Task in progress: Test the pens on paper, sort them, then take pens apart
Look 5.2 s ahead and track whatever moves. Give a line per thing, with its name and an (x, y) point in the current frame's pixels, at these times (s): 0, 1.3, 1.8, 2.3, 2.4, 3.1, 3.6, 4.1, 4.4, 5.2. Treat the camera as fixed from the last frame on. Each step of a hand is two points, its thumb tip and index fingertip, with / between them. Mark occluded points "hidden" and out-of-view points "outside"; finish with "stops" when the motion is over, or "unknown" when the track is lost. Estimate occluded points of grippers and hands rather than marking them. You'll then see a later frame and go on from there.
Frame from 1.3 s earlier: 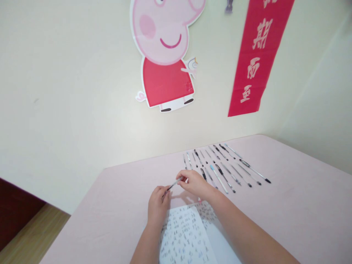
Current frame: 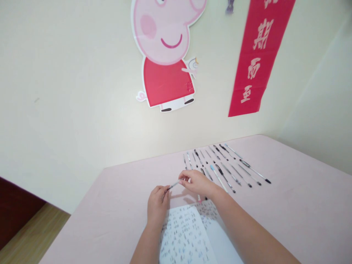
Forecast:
clear grey gel pen: (174, 186) (175, 185) (175, 186) (175, 186) (175, 186) (174, 185) (174, 181) (173, 181) (170, 180) (169, 183)
left hand: (168, 191)/(171, 188) (169, 192)/(172, 188) (170, 192)/(172, 188) (169, 192)/(172, 188) (169, 192)/(172, 188) (169, 191)/(168, 184) (162, 186)/(162, 184) (160, 186)/(161, 182) (154, 186)/(159, 181) (159, 188)/(162, 184)
right hand: (181, 183)/(179, 182) (181, 180)/(183, 184) (181, 181)/(183, 185) (181, 180)/(183, 185) (181, 180)/(183, 186) (181, 176)/(186, 185) (183, 174)/(187, 182) (182, 173)/(186, 181) (185, 168)/(186, 176) (178, 183)/(172, 174)

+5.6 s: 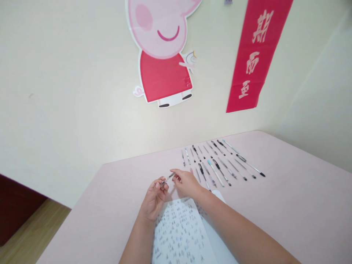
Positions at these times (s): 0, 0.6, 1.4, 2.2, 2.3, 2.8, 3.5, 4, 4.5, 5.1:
clear grey gel pen: (168, 179) (176, 180) (208, 192) (213, 195) (212, 195) (209, 203) (205, 210) stops
left hand: (159, 183)/(162, 182) (165, 188)/(169, 180) (186, 202)/(189, 198) (186, 206)/(192, 203) (184, 204)/(190, 203) (175, 205)/(180, 200) (182, 211)/(182, 196) (187, 217)/(187, 195) stops
right hand: (175, 178)/(170, 172) (183, 176)/(179, 174) (197, 194)/(196, 197) (199, 198)/(200, 199) (198, 198)/(200, 200) (198, 211)/(197, 211) (197, 217)/(196, 219) (197, 221)/(195, 224) stops

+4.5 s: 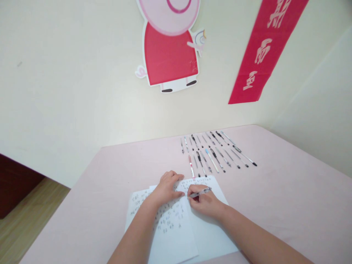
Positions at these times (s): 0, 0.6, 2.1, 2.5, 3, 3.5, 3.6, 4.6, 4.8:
clear grey gel pen: (200, 193) (199, 192) (200, 191) (199, 190) (199, 192) (201, 189) (201, 188) (209, 194) (209, 195)
left hand: (183, 195)/(184, 178) (183, 196)/(184, 179) (184, 195)/(184, 179) (184, 195)/(184, 179) (184, 195)/(184, 179) (184, 195)/(184, 179) (183, 195)/(184, 179) (219, 217)/(220, 201) (220, 219)/(221, 203)
right hand: (192, 198)/(190, 200) (192, 199)/(190, 201) (195, 201)/(191, 200) (194, 201)/(190, 200) (195, 201)/(190, 202) (195, 200)/(191, 200) (195, 200)/(192, 199) (199, 186)/(194, 180) (199, 184)/(194, 179)

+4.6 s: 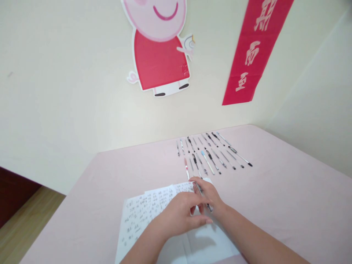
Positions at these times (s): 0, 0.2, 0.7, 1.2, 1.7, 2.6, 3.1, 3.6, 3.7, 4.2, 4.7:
clear grey gel pen: (203, 197) (204, 198) (201, 195) (200, 187) (179, 168) (180, 169) (180, 169) (180, 169) (180, 169) (180, 168) (173, 166)
left hand: (211, 223)/(213, 205) (213, 224)/(214, 207) (206, 214)/(210, 205) (205, 213)/(209, 200) (182, 180)/(185, 176) (179, 179)/(180, 176) (179, 178)/(179, 180) (178, 177)/(179, 179) (178, 177)/(179, 179) (182, 183)/(183, 172) (175, 173)/(174, 174)
right hand: (193, 189)/(188, 184) (194, 188)/(189, 183) (194, 185)/(189, 178) (194, 183)/(193, 168) (197, 182)/(196, 166) (193, 188)/(190, 191) (191, 191)/(192, 197) stops

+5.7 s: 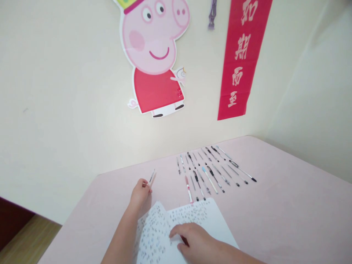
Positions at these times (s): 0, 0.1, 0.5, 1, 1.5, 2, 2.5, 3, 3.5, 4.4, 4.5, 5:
clear grey gel pen: (151, 180) (147, 180) (133, 178) (116, 178) (114, 177) (114, 181) stops
clear gel pen with grey grip: (178, 166) (178, 166) (178, 166) (178, 166) (178, 166) (178, 166) (178, 163) (155, 168) (122, 178) stops
handwritten paper sheet: (158, 238) (159, 235) (168, 229) stops
left hand: (147, 185)/(149, 183) (145, 185)/(147, 182) (132, 184)/(134, 182) (117, 182)/(118, 180) (119, 178)/(119, 175) (176, 174)/(175, 174) (181, 171)/(179, 171) (156, 173)/(154, 175) (123, 185)/(124, 185) (147, 181)/(145, 181) (161, 185)/(160, 187) (183, 201)/(182, 204)
right hand: (182, 245)/(170, 233) (186, 241)/(174, 237) (205, 240)/(199, 244) (193, 232)/(187, 235) (195, 227)/(189, 230) (195, 225)/(191, 229) (196, 226)/(191, 229) (196, 225)/(191, 229) (195, 223)/(191, 228) (197, 218)/(197, 222) (196, 221)/(199, 222) (202, 232)/(205, 240)

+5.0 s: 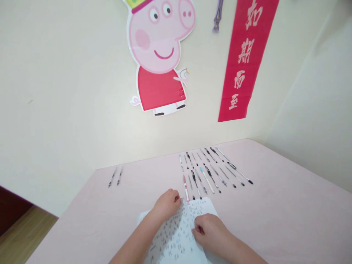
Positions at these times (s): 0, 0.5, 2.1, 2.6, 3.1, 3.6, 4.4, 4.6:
white pen with pale blue tip: (181, 163) (181, 163) (127, 172) stops
slim translucent grey pen: (191, 186) (191, 186) (191, 186) (191, 186) (191, 186) (190, 181) (161, 171) (139, 172)
left hand: (180, 199)/(179, 202) (181, 171)/(180, 170) (127, 180)/(128, 180) (129, 178)/(127, 179) (173, 181)/(171, 181) (194, 191)/(195, 190) (161, 179)/(161, 175) (141, 178)/(141, 176)
right hand: (196, 230)/(199, 238) (195, 222)/(198, 229) (196, 217)/(199, 226) stops

